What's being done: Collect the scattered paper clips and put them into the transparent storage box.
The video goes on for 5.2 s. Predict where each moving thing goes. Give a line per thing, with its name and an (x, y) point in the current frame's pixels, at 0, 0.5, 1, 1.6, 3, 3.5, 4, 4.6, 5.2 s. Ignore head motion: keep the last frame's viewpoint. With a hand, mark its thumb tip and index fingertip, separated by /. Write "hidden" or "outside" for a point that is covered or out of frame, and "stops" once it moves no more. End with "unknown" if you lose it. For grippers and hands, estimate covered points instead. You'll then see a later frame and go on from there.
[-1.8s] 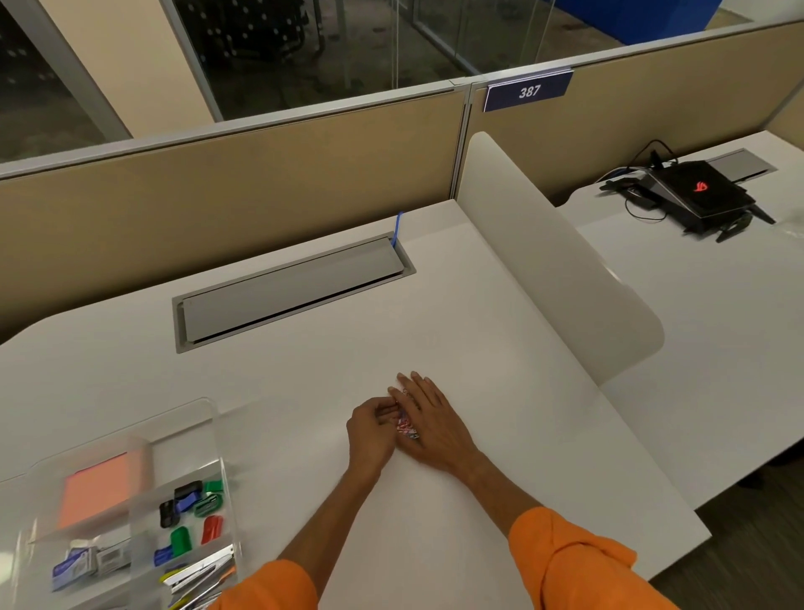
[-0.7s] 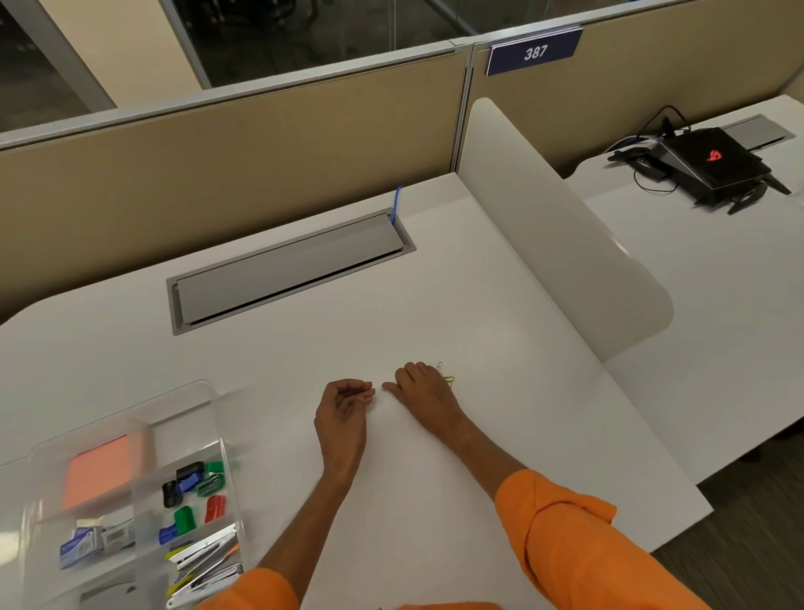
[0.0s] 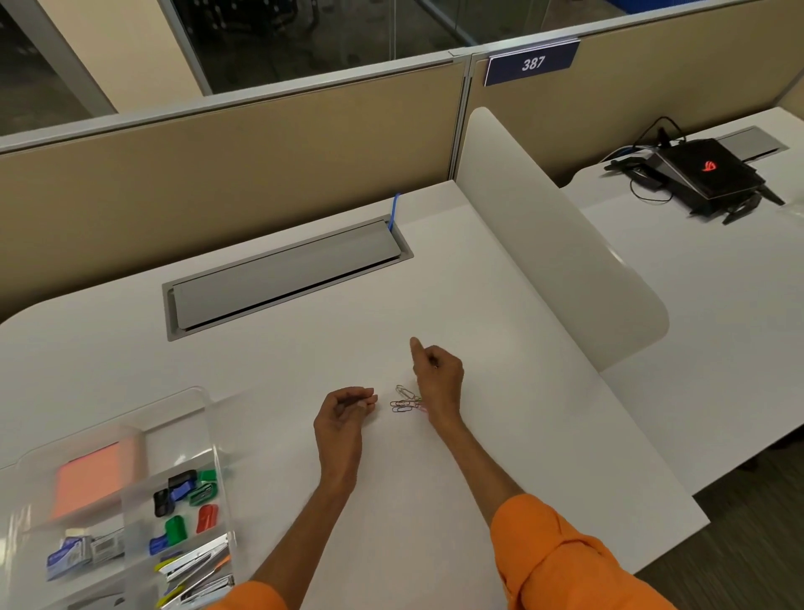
bunch of bright multicolored paper clips: hidden (409, 396) (373, 393) (226, 426) hidden (180, 432) stops
left hand: (366, 404)/(368, 392) (363, 376)/(395, 365) (305, 383)/(334, 363) (116, 450)/(168, 418) (83, 450)/(111, 436) (253, 419)/(275, 416) (383, 427)/(379, 402) (398, 400)/(400, 378) (406, 388)/(410, 374)
right hand: (415, 342)/(428, 373) (425, 356)/(405, 368) (376, 360)/(342, 353) (214, 397)/(168, 408) (179, 403)/(160, 416) (311, 407)/(300, 414) (427, 434)/(455, 385) (406, 417)/(416, 379) (411, 401)/(420, 385)

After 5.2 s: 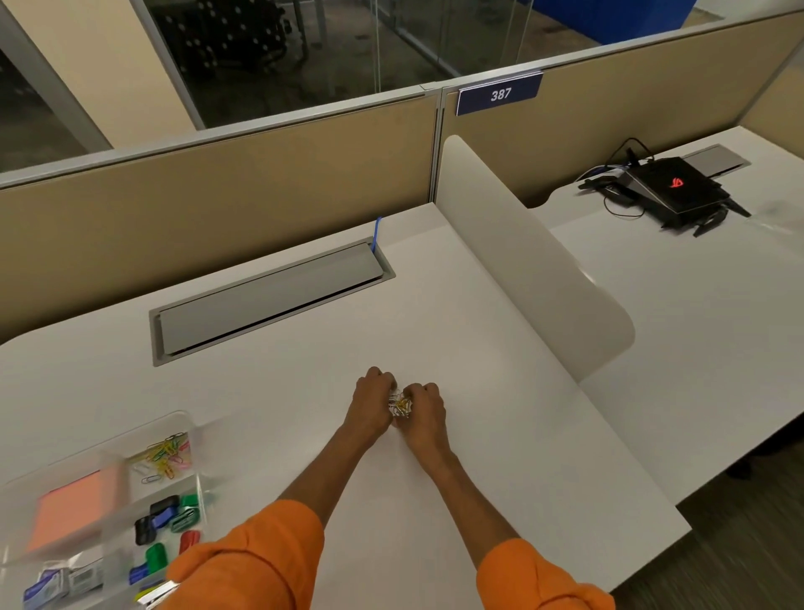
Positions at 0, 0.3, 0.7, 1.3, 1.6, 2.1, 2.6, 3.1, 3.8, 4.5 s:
small bunch of striped paper clips: (400, 406) (398, 402) (398, 399) (398, 395) (390, 397) (371, 404) (336, 408) (333, 416) (336, 419) (346, 415)
left hand: (388, 406)/(392, 391) (380, 400)/(390, 396) (386, 410)/(391, 400) (384, 394)/(392, 402) (373, 385)/(390, 393) (377, 392)/(382, 389) (333, 396)/(341, 398) (325, 404)/(336, 400) (324, 403)/(339, 399) (338, 398)/(360, 390)
right hand: (393, 418)/(402, 402) (407, 410)/(401, 414) (404, 409)/(399, 406) (387, 406)/(395, 393) (382, 403)/(377, 393) (389, 394)/(374, 376) (404, 442)/(410, 408) (392, 420)/(393, 412) (406, 413)/(406, 402) (388, 398)/(374, 393)

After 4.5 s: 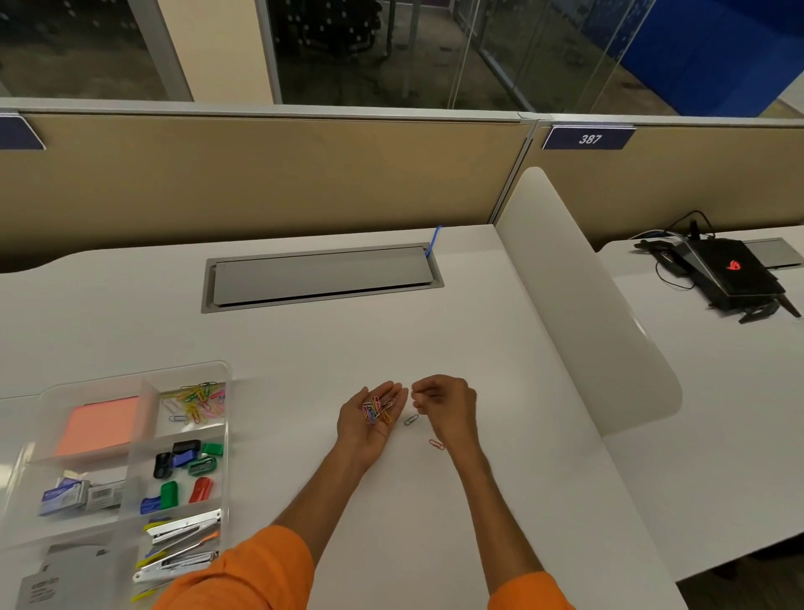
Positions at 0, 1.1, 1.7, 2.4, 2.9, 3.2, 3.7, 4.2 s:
small bunch of striped paper clips: (374, 407) (355, 410) (363, 410) (358, 406) (351, 404) (322, 398) (205, 407) (198, 405)
left hand: (371, 390)/(395, 387) (351, 392)/(374, 387) (357, 392)/(383, 389) (354, 388)/(378, 384) (339, 386)/(363, 379) (305, 382)/(331, 374) (169, 395)/(188, 385) (92, 391)/(161, 388)
right hand: (422, 402)/(411, 394) (412, 420)/(407, 405) (395, 409)/(402, 392) (422, 398)/(424, 389) (362, 395)/(360, 388) (365, 367)/(341, 367) (242, 371)/(203, 380) (222, 372)/(196, 393)

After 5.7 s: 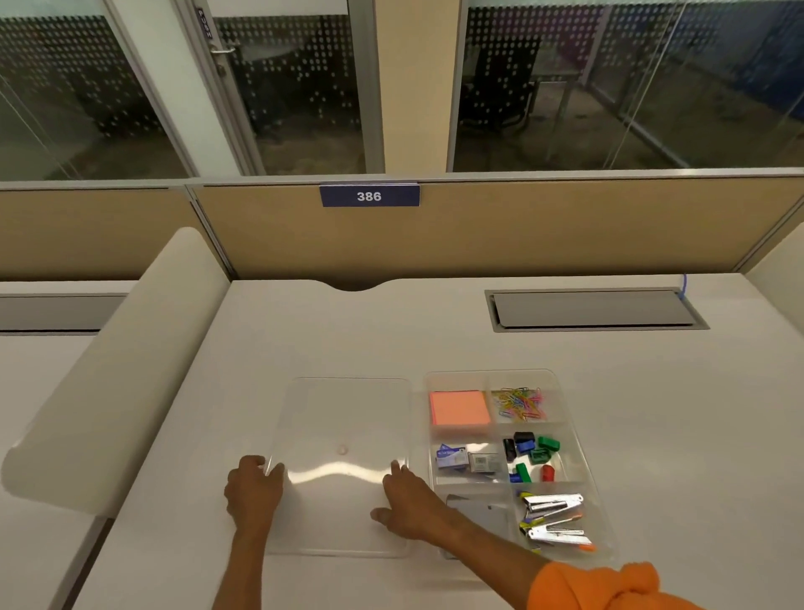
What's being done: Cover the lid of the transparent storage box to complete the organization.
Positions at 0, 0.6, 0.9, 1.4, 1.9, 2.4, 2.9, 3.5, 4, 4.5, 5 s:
transparent plastic box lid: (339, 463) (350, 438) (382, 425) (435, 422) (475, 453) (481, 459) (482, 462) (483, 468) (483, 478) (485, 458) (484, 456)
left hand: (280, 470)/(264, 468) (322, 417)/(320, 419) (376, 381)/(381, 401) (391, 427)/(383, 424) (429, 453)/(418, 433) (432, 452)/(419, 427) (442, 416)/(421, 390) (480, 398)/(451, 364) (481, 403)/(455, 365) (495, 452)/(460, 412) (498, 502)/(463, 456)
right hand: (376, 511)/(393, 490) (355, 457)/(381, 440) (365, 447)/(388, 410) (484, 413)/(483, 420) (595, 458)/(578, 448) (597, 466)/(586, 458) (565, 428)/(581, 401) (511, 395)/(519, 358) (508, 399)/(520, 362) (534, 451)/(533, 412) (531, 500)/(546, 454)

